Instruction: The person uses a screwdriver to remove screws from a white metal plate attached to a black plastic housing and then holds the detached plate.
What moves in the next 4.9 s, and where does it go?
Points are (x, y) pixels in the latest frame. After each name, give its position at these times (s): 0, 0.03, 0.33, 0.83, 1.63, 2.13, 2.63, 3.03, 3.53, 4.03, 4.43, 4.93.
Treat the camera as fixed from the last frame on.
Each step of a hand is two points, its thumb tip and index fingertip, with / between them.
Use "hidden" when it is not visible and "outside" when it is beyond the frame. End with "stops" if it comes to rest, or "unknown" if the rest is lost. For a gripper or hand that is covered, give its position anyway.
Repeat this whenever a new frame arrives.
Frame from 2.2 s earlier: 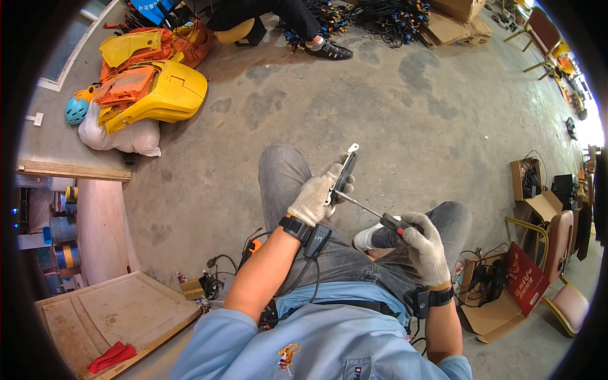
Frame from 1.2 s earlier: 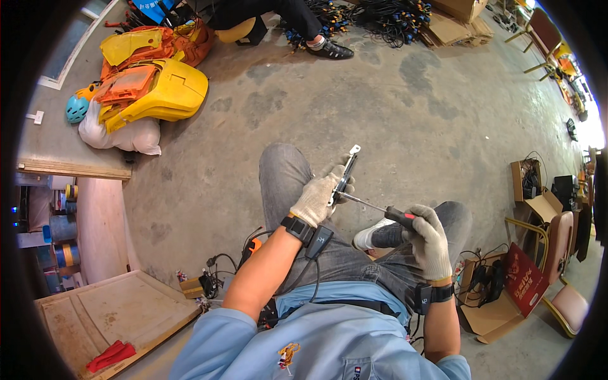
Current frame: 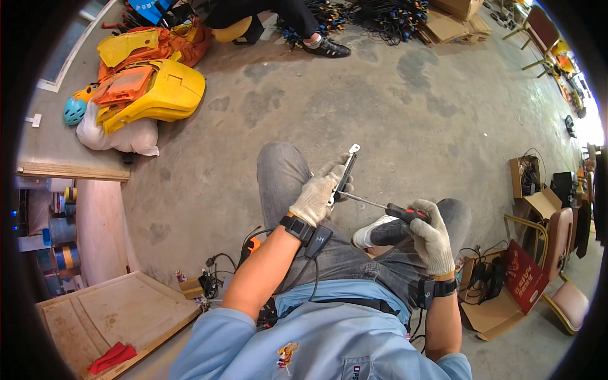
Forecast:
screwdriver with black and red handle: (387, 207) (386, 207) (386, 210) (397, 213) (380, 187) (377, 198) (372, 191) (374, 197) (381, 198) (380, 206) (406, 203) (398, 208)
white metal plate with black module and cable: (341, 177) (341, 177) (342, 177) (342, 175) (363, 174) (369, 181) (366, 188) (366, 190) (371, 193) (374, 197) (380, 197) (383, 196)
black oval plastic housing: (346, 177) (346, 177) (346, 177) (346, 176) hidden hidden hidden hidden hidden hidden (385, 194) hidden
left hand: (340, 167)/(346, 159) (340, 167)/(346, 159) (341, 167)/(346, 160) (339, 167)/(345, 159) (367, 178)/(365, 148) (376, 190)/(372, 161) (368, 194)/(367, 172) (369, 202)/(368, 174) (374, 205)/(370, 177) (377, 208)/(375, 182) (384, 204)/(378, 179) (391, 207)/(389, 180)
right hand: (421, 211)/(413, 203) (421, 211)/(413, 203) (411, 215)/(405, 213) (422, 217)/(415, 213) (368, 203)/(372, 191) (372, 211)/(377, 201) (366, 210)/(372, 205) (369, 212)/(375, 205) (372, 217)/(376, 210) (376, 219)/(384, 211) (386, 220)/(386, 211) (387, 223)/(393, 212)

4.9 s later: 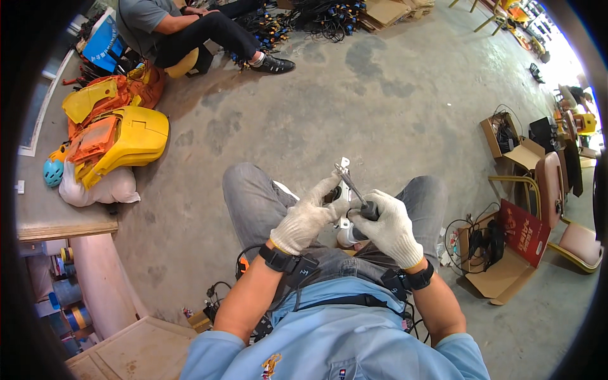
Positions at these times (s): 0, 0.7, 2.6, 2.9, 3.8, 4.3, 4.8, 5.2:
screwdriver with black and red handle: (362, 199) (355, 206) (352, 199) (351, 206) (376, 200) (358, 210) (344, 205) (346, 207)
left hand: (352, 201)/(348, 175) (349, 206)/(336, 171) (344, 205)/(340, 181) (346, 203)/(339, 178) (360, 203)/(353, 179) (355, 211)/(352, 186) (343, 210)/(341, 184) (343, 211)/(341, 182)

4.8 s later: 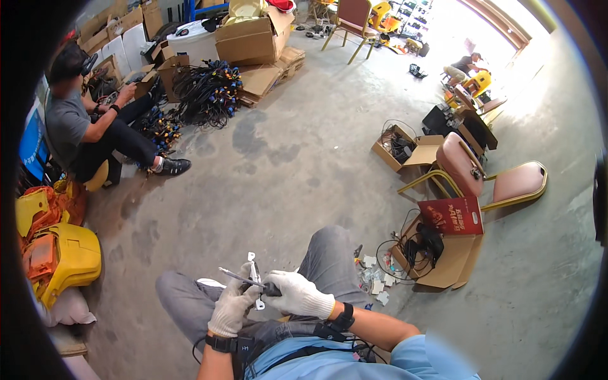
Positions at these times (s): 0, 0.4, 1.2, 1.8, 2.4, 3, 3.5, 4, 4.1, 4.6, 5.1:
screwdriver with black and red handle: (258, 284) (261, 285) (276, 275) (271, 279) (273, 276) (272, 273) (289, 257) (294, 252) (296, 250) (278, 248) (272, 260)
white metal plate with black module and cable: (255, 279) (256, 279) (261, 278) (259, 275) (261, 277) (258, 277) (227, 283) (227, 283) (227, 283) (234, 284) (235, 283)
black oval plastic housing: hidden hidden hidden hidden hidden (264, 274) (233, 284) (234, 285) (234, 284) (241, 284) (245, 284)
left hand: (259, 288)/(252, 266) (260, 289)/(251, 265) (263, 282)/(255, 262) (263, 281)/(253, 260) (264, 284)/(259, 263) (257, 279)/(257, 263) (222, 277)/(230, 271) (221, 278)/(237, 279) (221, 278)/(237, 279) (222, 275)/(243, 271) (233, 277)/(248, 274)
right hand: (265, 299)/(268, 288) (264, 298)/(269, 289) (274, 292)/(273, 281) (273, 292)/(271, 282) (276, 293)/(277, 283) (273, 291)/(274, 282) (283, 269)/(289, 274) (287, 262)/(290, 267) (287, 259)/(288, 263) (273, 254)/(271, 246) (259, 271)/(261, 265)

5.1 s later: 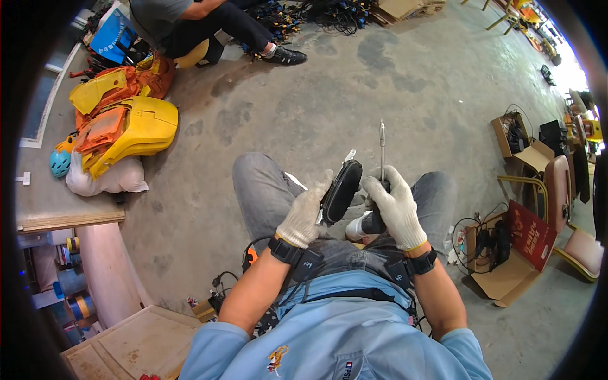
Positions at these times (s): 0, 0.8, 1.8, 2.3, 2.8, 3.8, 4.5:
screwdriver with black and red handle: (383, 179) (358, 189) (382, 181) (399, 195) (367, 211) (384, 186) (389, 187)
white metal plate with black module and cable: (332, 187) (342, 183) (337, 205) (329, 175) (334, 178) (355, 192) (355, 201)
black oval plastic housing: (342, 192) (348, 185) (351, 207) (355, 182) (342, 180) (361, 196) (363, 207)
left hand: (334, 179)/(348, 183) (337, 175)/(348, 165) (343, 189)/(356, 198) (315, 158)/(354, 170) (319, 163)/(353, 158) (353, 190)/(361, 197) (356, 189)/(361, 196)
right hand: (365, 184)/(367, 179) (339, 207)/(358, 182) (367, 189)/(368, 171) (383, 192)/(380, 186) (352, 213)/(345, 213) (358, 194)/(375, 167) (366, 192)/(371, 169)

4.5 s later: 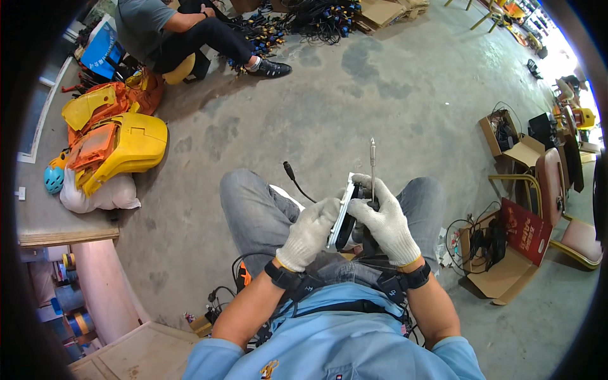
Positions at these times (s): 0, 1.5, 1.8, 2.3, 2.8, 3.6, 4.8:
screwdriver with black and red handle: (373, 197) (390, 191) (375, 190) (359, 196) (370, 196) (347, 229) (350, 226)
white metal plate with black module and cable: (340, 213) (308, 206) (323, 210) (325, 212) (324, 209) (318, 204) (320, 206)
black oval plastic housing: (349, 218) (365, 201) (346, 205) (345, 204) (339, 202) (337, 191) (340, 195)
left hand: (339, 201)/(347, 207) (319, 213)/(320, 199) (326, 204)/(342, 203) (327, 207)/(343, 204) (328, 205)/(341, 201) (320, 200)/(332, 202) (320, 205)/(338, 198)
right hand: (351, 203)/(355, 180) (378, 191)/(380, 188) (359, 190)/(359, 181) (338, 210)/(366, 168) (353, 207)/(366, 184) (333, 242)/(328, 206) (337, 244)/(327, 202)

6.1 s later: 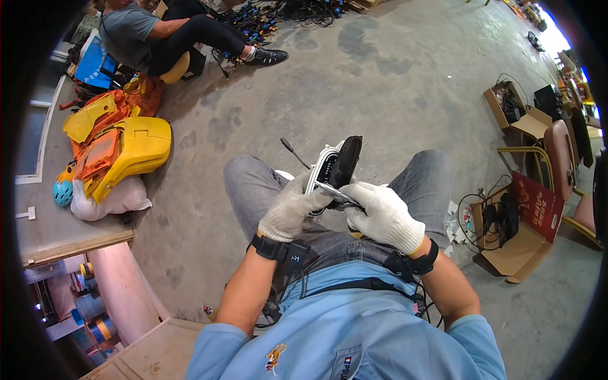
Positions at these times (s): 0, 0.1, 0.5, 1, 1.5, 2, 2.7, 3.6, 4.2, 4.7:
screwdriver with black and red handle: (353, 202) (354, 204) (357, 191) (372, 190) (369, 203) (348, 206) (363, 197) (366, 181) (371, 179) (381, 181)
white metal plate with black module and cable: (323, 178) (324, 178) (320, 180) (313, 175) (318, 175) (320, 174) (314, 175) (326, 191) (330, 182) (324, 182)
black oval plastic housing: (345, 168) (345, 171) (340, 169) (334, 163) (339, 164) (340, 164) (331, 167) (343, 185) (347, 183) (350, 182)
left hand: (336, 189)/(337, 181) (336, 189)/(343, 177) (329, 184)/(338, 181) (326, 184)/(338, 170) (332, 187)/(344, 171) (333, 186)/(342, 174) (325, 180)/(335, 171) (336, 199)/(342, 191) (346, 199)/(338, 185) (335, 189)/(336, 183)
right hand: (351, 209)/(342, 195) (351, 209)/(343, 196) (355, 198)/(347, 183) (354, 210)/(345, 208) (352, 216)/(339, 219) (336, 217)/(335, 199) (341, 207)/(338, 194) (350, 187)/(358, 172) (349, 181)/(354, 176) (361, 181)/(361, 166)

